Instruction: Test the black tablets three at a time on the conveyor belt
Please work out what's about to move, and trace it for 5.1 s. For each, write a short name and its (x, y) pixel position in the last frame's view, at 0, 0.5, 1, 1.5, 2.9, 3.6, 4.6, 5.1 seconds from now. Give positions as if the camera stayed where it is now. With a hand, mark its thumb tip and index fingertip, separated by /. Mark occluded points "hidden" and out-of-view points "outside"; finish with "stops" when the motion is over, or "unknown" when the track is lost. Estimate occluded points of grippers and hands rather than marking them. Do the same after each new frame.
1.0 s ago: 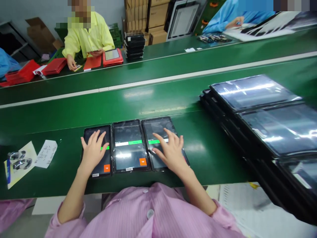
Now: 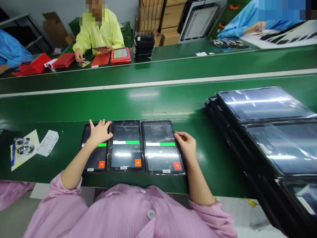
left hand: (110, 132)/(111, 123) (110, 129)/(110, 123) (112, 126)/(114, 119) (133, 134)/(141, 128) (116, 124)/(117, 120) (113, 128)/(115, 123) (100, 164)/(92, 150) (113, 171)/(110, 162)
right hand: (174, 134)/(174, 134) (174, 134)/(173, 130) (174, 133)/(173, 130) (174, 133)/(173, 129) (174, 133)/(173, 130) (140, 130)/(141, 124) (146, 174)/(147, 166) (148, 172)/(152, 168)

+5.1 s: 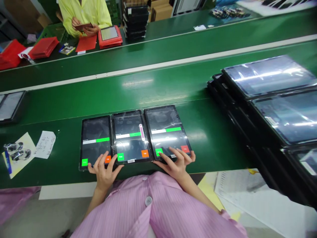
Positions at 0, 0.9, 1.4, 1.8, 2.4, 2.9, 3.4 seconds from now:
left hand: (120, 164)/(116, 156) (94, 173)/(78, 167) (89, 167)/(77, 161) (106, 120)/(111, 117) (109, 119)/(108, 117) (108, 119)/(108, 118) (120, 119)/(124, 113)
right hand: (155, 159)/(160, 155) (157, 160)/(164, 156) (188, 147)/(194, 139) (177, 112)/(175, 109) stops

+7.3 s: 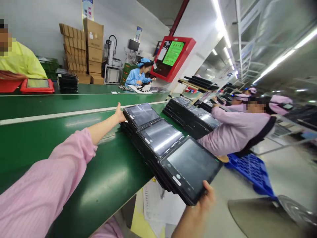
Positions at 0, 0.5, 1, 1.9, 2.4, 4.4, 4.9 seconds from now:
left hand: (119, 103)/(133, 109) (109, 82)/(118, 87) (30, 140)/(34, 136) (110, 149)/(106, 139) (118, 156)/(116, 145) (86, 159)/(84, 149) outside

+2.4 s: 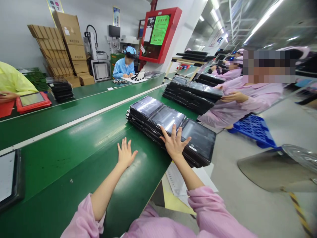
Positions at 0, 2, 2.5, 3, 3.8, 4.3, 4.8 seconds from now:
black tray of three tablets: (7, 178) (7, 178) (7, 178) (5, 180) (57, 187) (76, 190) (82, 203)
left hand: (136, 150)/(130, 140) (108, 160)/(103, 152) (33, 197)/(12, 206) (2, 206)/outside outside outside outside
right hand: (161, 136)/(162, 127) (215, 145)/(214, 142) (87, 162)/(88, 153) (72, 145)/(66, 154) (111, 176)/(115, 184) (127, 162)/(125, 166) (115, 195)/(108, 182)

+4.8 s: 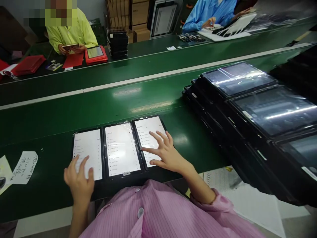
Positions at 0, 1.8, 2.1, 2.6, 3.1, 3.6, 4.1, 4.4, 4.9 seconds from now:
right hand: (150, 160)/(145, 146) (150, 157)/(148, 147) (150, 158)/(147, 148) (152, 155)/(150, 144) (151, 149)/(150, 139) (161, 148)/(164, 135) (164, 146)/(168, 133) (158, 146)/(164, 132) (128, 137)/(125, 125)

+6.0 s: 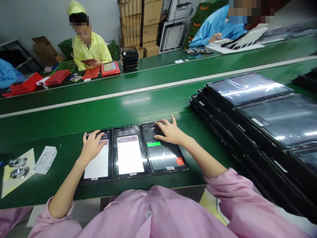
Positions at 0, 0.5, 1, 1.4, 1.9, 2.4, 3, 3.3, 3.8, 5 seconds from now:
left hand: (104, 141)/(104, 134) (104, 139)/(101, 134) (111, 128)/(111, 131) (113, 122)/(109, 132) unknown
right hand: (154, 135)/(154, 124) (141, 136)/(138, 126) (182, 117)/(168, 120) (184, 116)/(169, 120) (170, 118)/(162, 123) (178, 115)/(161, 121) (176, 120)/(166, 125) (178, 118)/(168, 122) (153, 162)/(150, 149) (139, 161)/(137, 146)

